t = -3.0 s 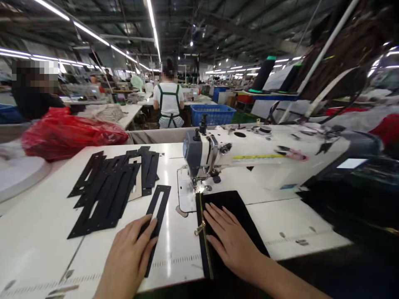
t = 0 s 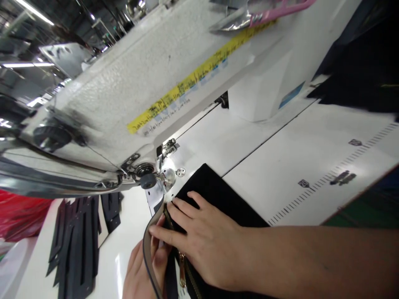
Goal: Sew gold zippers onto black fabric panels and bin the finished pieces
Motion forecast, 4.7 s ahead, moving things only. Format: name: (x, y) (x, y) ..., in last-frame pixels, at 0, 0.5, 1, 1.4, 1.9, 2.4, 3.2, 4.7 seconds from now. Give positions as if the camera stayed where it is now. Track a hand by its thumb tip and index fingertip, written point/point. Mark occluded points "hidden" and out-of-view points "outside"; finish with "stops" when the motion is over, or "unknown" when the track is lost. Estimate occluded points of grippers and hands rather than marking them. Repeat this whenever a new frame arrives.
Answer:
black slotted zipper trim strip: (147, 249) (149, 264) (175, 271) (178, 283) (176, 281) (182, 275) (176, 254) (176, 214)
black fabric panel with gold zipper: (221, 228) (224, 241) (225, 256) (229, 253) (228, 251) (222, 248) (207, 232) (199, 194)
right hand: (180, 260)/(152, 228) (178, 255)/(152, 230) (173, 281)/(170, 230) outside/(172, 226) outside/(170, 222) (181, 292)/(159, 229) (195, 251)/(160, 233) (188, 210)/(161, 194)

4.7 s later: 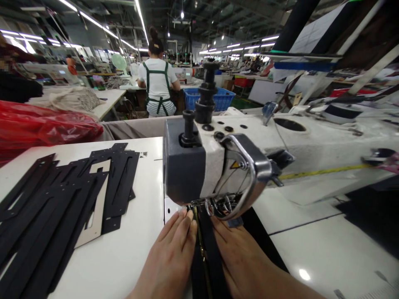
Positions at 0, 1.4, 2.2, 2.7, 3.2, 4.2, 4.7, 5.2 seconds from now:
black slotted zipper trim strip: (204, 253) (210, 268) (211, 274) (210, 266) (207, 251) (196, 231) (202, 237) (206, 237)
black fabric panel with gold zipper: (243, 245) (247, 249) (252, 260) (252, 254) (250, 241) (236, 227) stops
left hand: (189, 244)/(201, 222) (189, 233)/(203, 222) (191, 248)/(201, 236) (193, 244)/(202, 233) (192, 235)/(203, 224) (186, 248)/(201, 223) (191, 237)/(202, 226) (193, 239)/(201, 227)
right hand: (217, 255)/(195, 219) (218, 265)/(195, 237) outside outside outside/(198, 290) (202, 227)/(193, 224) (204, 211)/(196, 211) unknown

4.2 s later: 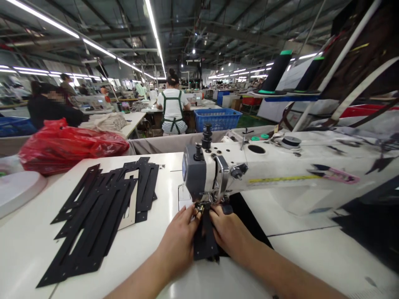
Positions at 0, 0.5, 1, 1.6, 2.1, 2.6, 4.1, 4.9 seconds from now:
black slotted zipper trim strip: (204, 224) (210, 230) (212, 229) (209, 225) (209, 217) (210, 214) (205, 211) (204, 209)
black fabric panel with gold zipper: (236, 223) (236, 224) (237, 223) (239, 224) (241, 219) (238, 212) (238, 204) (237, 202)
left hand: (197, 235)/(209, 218) (201, 228)/(209, 221) (202, 230)/(208, 222) (202, 237)/(209, 230) (205, 230)/(209, 224) (202, 221)/(210, 216) (200, 217)/(205, 214) (201, 211)/(204, 214)
right hand: (210, 222)/(203, 220) (211, 211)/(205, 211) unknown

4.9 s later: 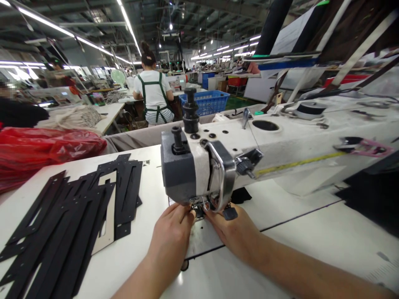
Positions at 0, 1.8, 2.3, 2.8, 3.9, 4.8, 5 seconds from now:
black slotted zipper trim strip: (199, 212) (217, 212) (232, 210) (233, 206) (231, 204) (230, 200) (228, 199)
black fabric panel with gold zipper: (237, 198) (246, 215) (254, 251) (250, 255) (250, 254) (246, 248) (245, 248)
left hand: (194, 216)/(199, 217) (185, 244)/(196, 254) outside/(258, 260) (199, 232)/(202, 221) (197, 225)/(200, 216) (195, 219)/(199, 219) (194, 220)/(198, 219)

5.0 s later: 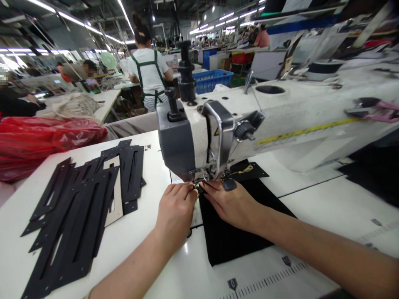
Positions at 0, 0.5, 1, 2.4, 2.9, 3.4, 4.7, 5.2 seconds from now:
black slotted zipper trim strip: (228, 176) (230, 174) (219, 195) (231, 204) (209, 236) (215, 232) (200, 172) (216, 237)
black fabric panel with gold zipper: (242, 218) (243, 216) (224, 222) (236, 225) (246, 239) (254, 225) (263, 202) (252, 231)
left hand: (195, 196)/(199, 195) (194, 192)/(197, 193) (190, 214)/(199, 209) (208, 205)/(212, 207) (198, 251)/(211, 253) (199, 213)/(202, 211) (203, 187)/(202, 202) (205, 259)/(228, 234)
right hand: (208, 192)/(197, 185) (207, 191)/(197, 188) (227, 233)/(227, 202) (242, 291)/(227, 273) unknown

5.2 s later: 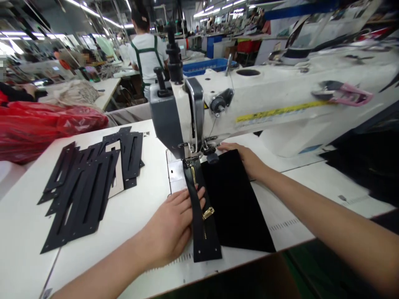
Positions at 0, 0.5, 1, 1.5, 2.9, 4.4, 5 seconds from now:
black fabric panel with gold zipper: (232, 201) (235, 199) (238, 197) (238, 196) (237, 197) (231, 191) (230, 191)
left hand: (190, 219)/(211, 202) (189, 187)/(194, 188) (189, 185)/(193, 189) (188, 187)/(192, 190) (190, 185)/(198, 181) (190, 202)/(200, 196) (191, 210)/(202, 202)
right hand: (223, 153)/(217, 149) (230, 143)/(223, 149) (231, 158)/(224, 157) (222, 154)/(223, 155) (201, 180)/(195, 169) (220, 247)/(202, 228) (215, 234)/(205, 222)

